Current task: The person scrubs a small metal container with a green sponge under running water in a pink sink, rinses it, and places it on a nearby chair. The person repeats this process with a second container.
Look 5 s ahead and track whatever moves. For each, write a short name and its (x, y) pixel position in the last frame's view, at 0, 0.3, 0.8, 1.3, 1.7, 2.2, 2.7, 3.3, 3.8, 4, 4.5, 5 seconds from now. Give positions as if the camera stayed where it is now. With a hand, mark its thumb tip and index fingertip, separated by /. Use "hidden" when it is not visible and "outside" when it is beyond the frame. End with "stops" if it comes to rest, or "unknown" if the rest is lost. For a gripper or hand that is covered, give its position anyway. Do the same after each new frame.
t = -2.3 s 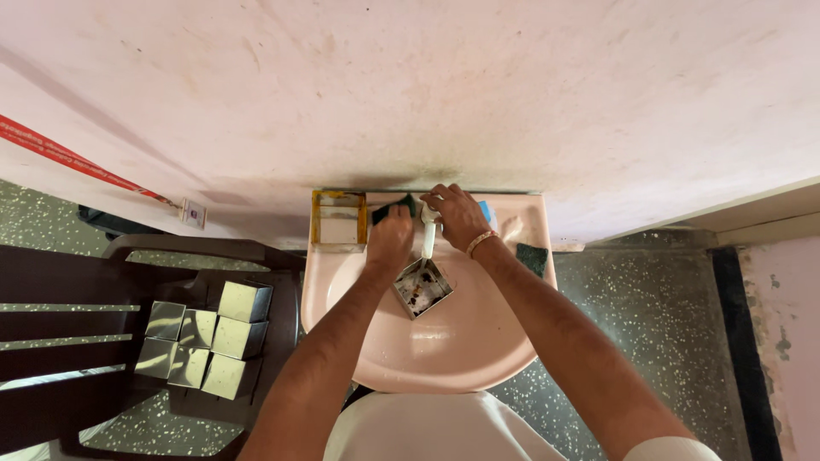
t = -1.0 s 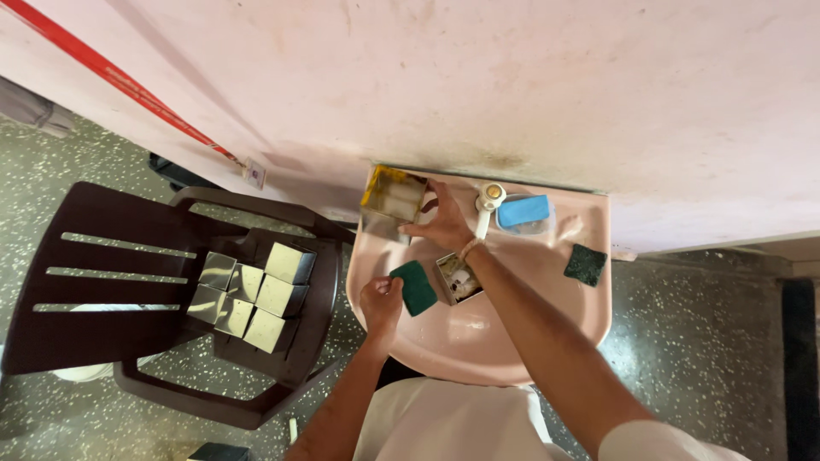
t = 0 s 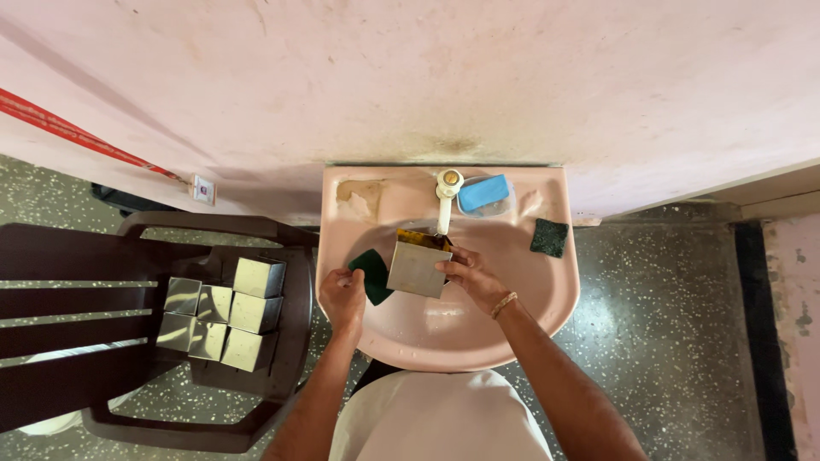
green scouring sponge: (372, 275) (372, 276) (373, 273) (371, 272) (370, 272) (378, 267) (379, 269) stops
metal container with yellow-stained rim: (419, 264) (420, 261) (421, 258) (422, 256) (428, 270) (467, 283) (492, 281) (485, 270) (435, 261) stops
left hand: (358, 272)/(357, 273) (357, 271)/(355, 272) (358, 267)/(355, 268) (355, 268)/(352, 269) (356, 267)/(352, 268) (364, 262)/(360, 264) (365, 263)/(362, 264) (369, 264)/(365, 266) stops
right hand: (440, 266)/(434, 249) (442, 263)/(437, 247) (442, 263)/(438, 246) (445, 259)/(438, 245) (448, 283)/(451, 258) (479, 318)/(505, 253) (494, 308)/(512, 246) (472, 285)/(497, 241) (442, 269)/(456, 252) (444, 268)/(458, 251) (442, 275)/(472, 248) (444, 274)/(473, 247)

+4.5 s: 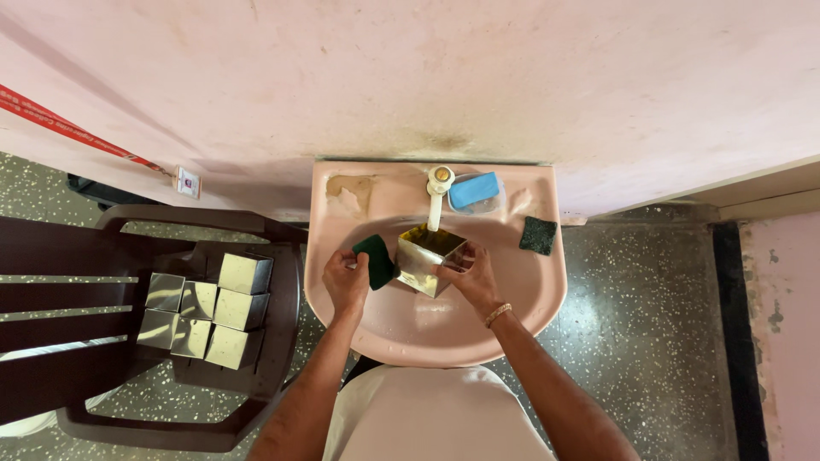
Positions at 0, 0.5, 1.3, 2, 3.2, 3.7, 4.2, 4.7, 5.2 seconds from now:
green scouring sponge: (375, 260) (375, 261) (374, 262) (374, 263) (371, 279) (386, 271) (469, 279) (496, 278) (497, 271)
metal container with yellow-stained rim: (429, 260) (430, 259) (432, 257) (432, 263) (360, 193) stops
left hand: (363, 254)/(359, 256) (362, 255)/(359, 257) (362, 256)/(357, 258) (361, 258)/(357, 260) (360, 270)/(358, 270) (371, 263)/(369, 263) (427, 285)/(383, 251) (430, 290)/(403, 245) (432, 281)/(401, 256)
right hand: (432, 270)/(461, 243) (434, 269)/(463, 242) (434, 278)/(468, 241) (435, 280)/(470, 244) (378, 223)/(392, 159) (381, 217)/(398, 183) (470, 277)/(471, 271) (498, 277)/(503, 274) (497, 269)/(502, 268)

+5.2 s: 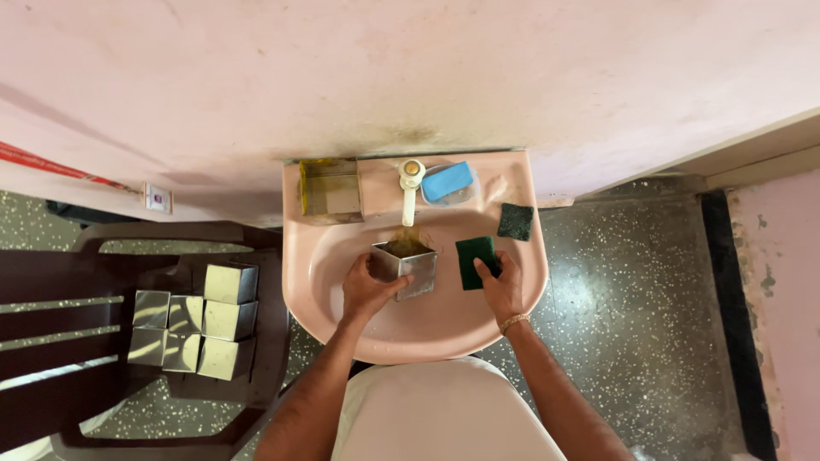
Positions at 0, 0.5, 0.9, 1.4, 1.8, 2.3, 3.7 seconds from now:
green scouring sponge: (477, 262) (483, 262) (485, 261) (483, 263) (481, 265) (480, 266) (494, 268)
left hand: (409, 278)/(377, 256) (407, 269)/(386, 274) (388, 248)/(379, 271) (395, 261)/(383, 267) (403, 275)/(376, 248) (404, 278)/(372, 239) (402, 230)/(399, 259)
right hand: (476, 261)/(483, 259) (483, 262)/(490, 261) (486, 259)/(494, 259) (485, 262)/(492, 262) (482, 263)/(490, 263) (482, 265)/(489, 264) (494, 264)/(501, 264)

